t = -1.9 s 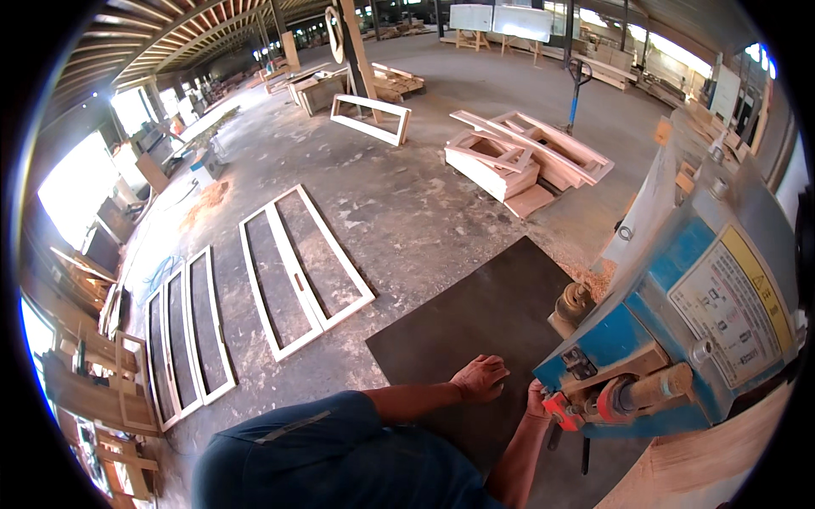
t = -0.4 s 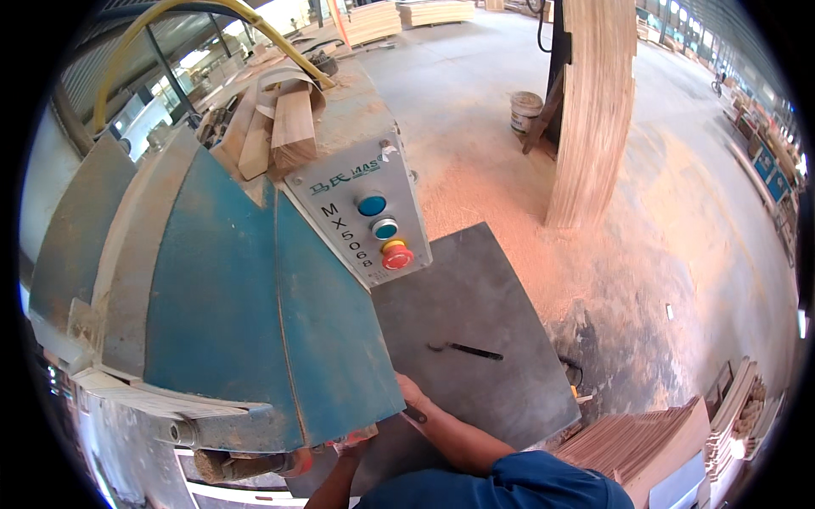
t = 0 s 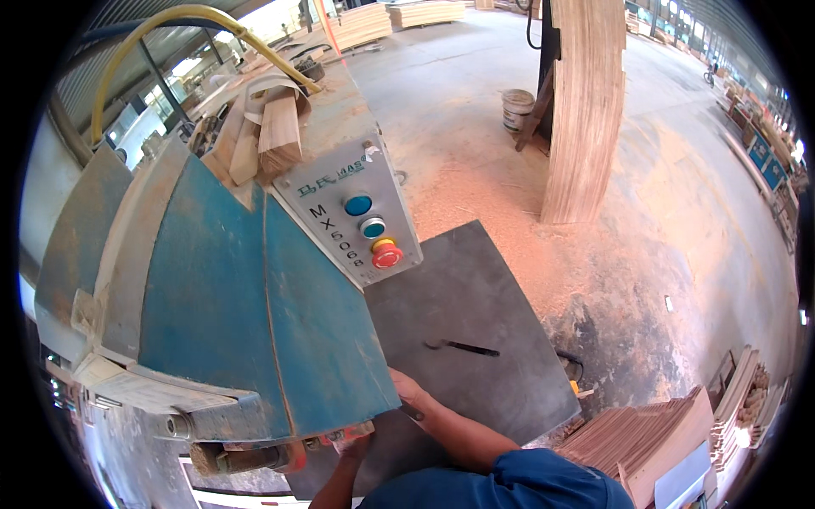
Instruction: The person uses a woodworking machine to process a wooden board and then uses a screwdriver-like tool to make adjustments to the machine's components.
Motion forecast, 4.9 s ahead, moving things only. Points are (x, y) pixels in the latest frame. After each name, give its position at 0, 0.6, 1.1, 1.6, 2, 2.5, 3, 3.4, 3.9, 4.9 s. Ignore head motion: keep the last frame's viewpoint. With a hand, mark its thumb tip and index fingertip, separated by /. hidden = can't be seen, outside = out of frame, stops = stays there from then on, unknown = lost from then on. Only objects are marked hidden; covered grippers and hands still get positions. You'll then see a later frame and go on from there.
black hook spanner: (462, 346) (462, 346) (462, 346) (462, 346) (462, 346) (462, 346) (466, 350) (446, 371) (401, 392) (398, 345)
left hand: (367, 420)/(359, 413) (364, 418)/(356, 412) (364, 417)/(353, 409) (363, 416)/(355, 411) (363, 417)/(353, 413) (363, 416)/(350, 411) (351, 393)/(342, 381) (357, 390)/(347, 378) (353, 400)/(348, 392) (376, 392)/(368, 379)
right hand: (370, 370)/(355, 367) (368, 371)/(355, 367) (371, 368)/(355, 362) (367, 372)/(353, 368) (366, 367)/(353, 366) (373, 369)/(363, 367) (479, 359)/(484, 350) (455, 381)/(449, 379) (412, 395)/(407, 397) (414, 300)/(407, 309)

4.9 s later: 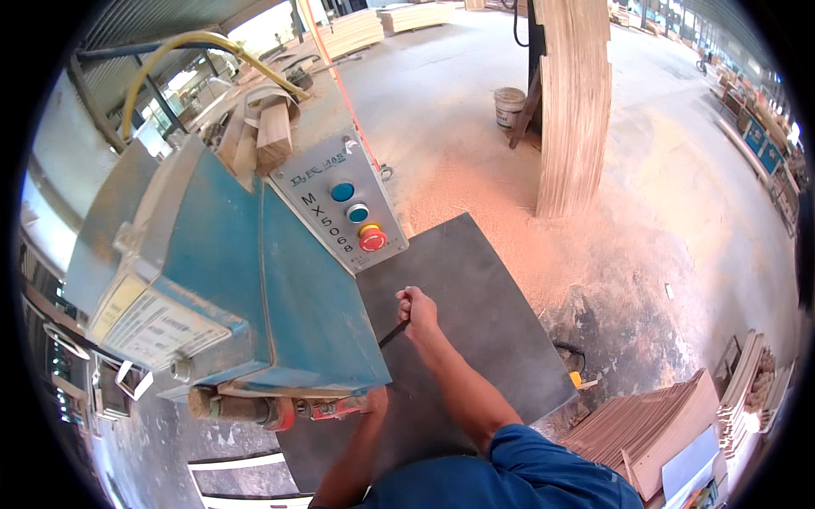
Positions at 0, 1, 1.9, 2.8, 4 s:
black hook spanner: (393, 333) (398, 362) (398, 373) (414, 375) (446, 333)
left hand: (376, 382)/(367, 370) (355, 371)/(348, 360) (354, 377)/(349, 366) (378, 369)/(375, 358) (389, 347)/(384, 338)
right hand: (408, 290)/(401, 299) (416, 359)/(412, 372) (412, 365)/(405, 375) (458, 346)/(442, 347) (448, 306)/(440, 301)

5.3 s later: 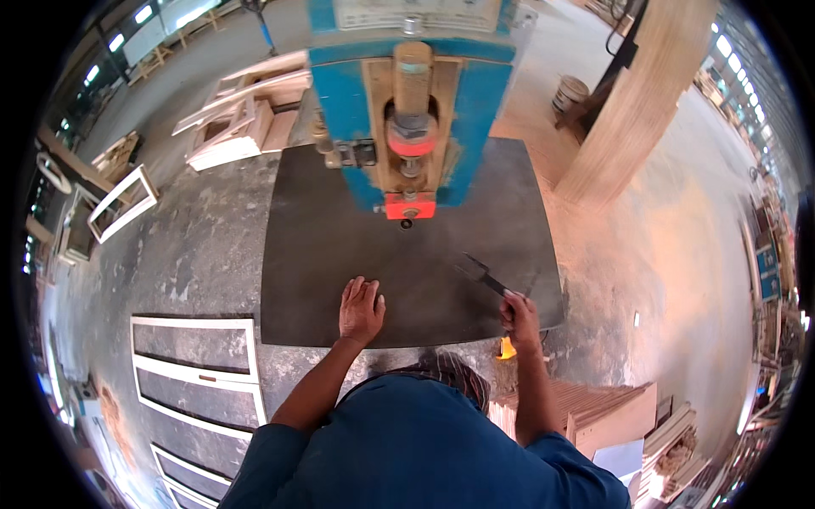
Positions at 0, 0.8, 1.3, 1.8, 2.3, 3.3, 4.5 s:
black hook spanner: (522, 298) (552, 78) (527, 75) (517, 44) hidden hidden hidden
flat dark open-end wrench: (488, 279) (533, 77) (511, 74) (511, 74) hidden hidden hidden
left hand: (380, 299)/(375, 284) (371, 302)/(368, 287) (371, 306)/(369, 290) (373, 306)/(371, 289) (384, 298)/(381, 283) (368, 468)/(369, 468) (351, 460)/(356, 459)
right hand: (506, 286)/(503, 301) (543, 84)/(542, 99) (529, 43)/(514, 56) (509, 30)/(496, 42) (540, 101)/(535, 97) (393, 310)/(385, 300) (401, 305)/(393, 294)

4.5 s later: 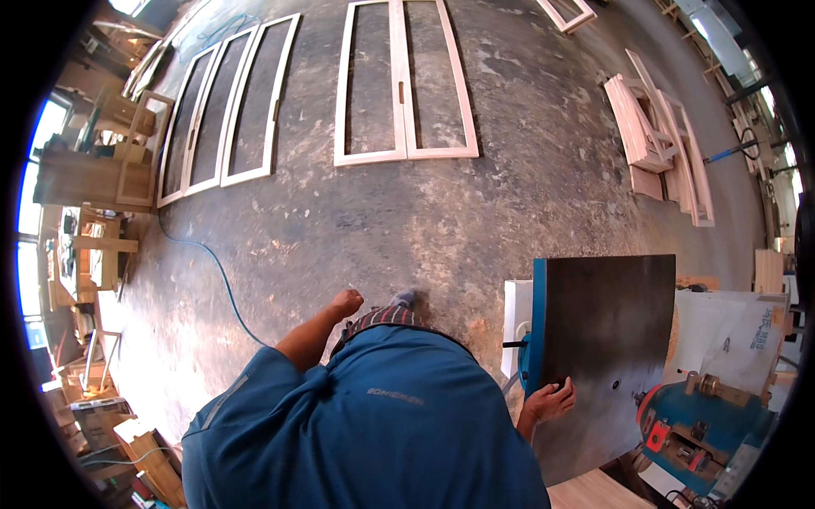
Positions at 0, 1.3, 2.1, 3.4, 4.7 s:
left hand: (360, 301)/(359, 304) (357, 293)/(357, 299) (362, 294)/(364, 297) (369, 293)/(369, 297) (438, 324)/(439, 319)
right hand: (560, 386)/(570, 380) (555, 386)/(567, 381) (554, 385)/(566, 381) (554, 386)/(566, 380) (520, 420)/(537, 416)

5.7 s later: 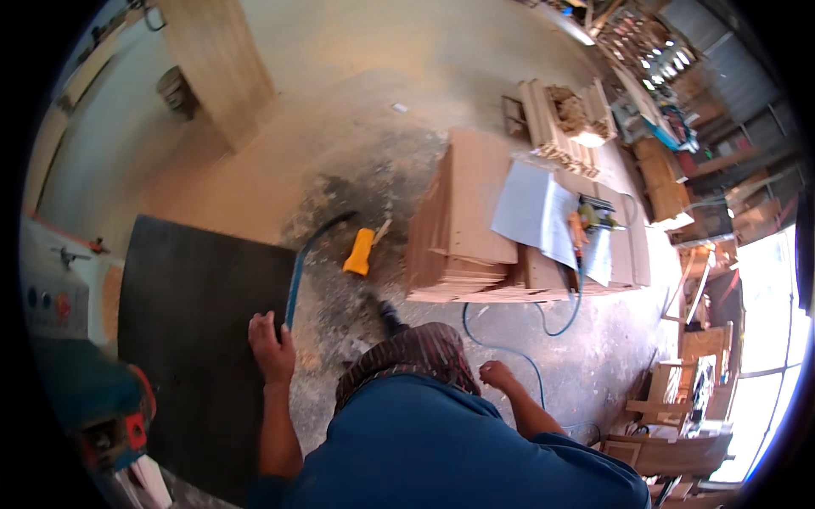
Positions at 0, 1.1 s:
left hand: (283, 329)/(270, 313) (259, 233)/(248, 225)
right hand: (478, 370)/(479, 371) (411, 224)/(411, 226)

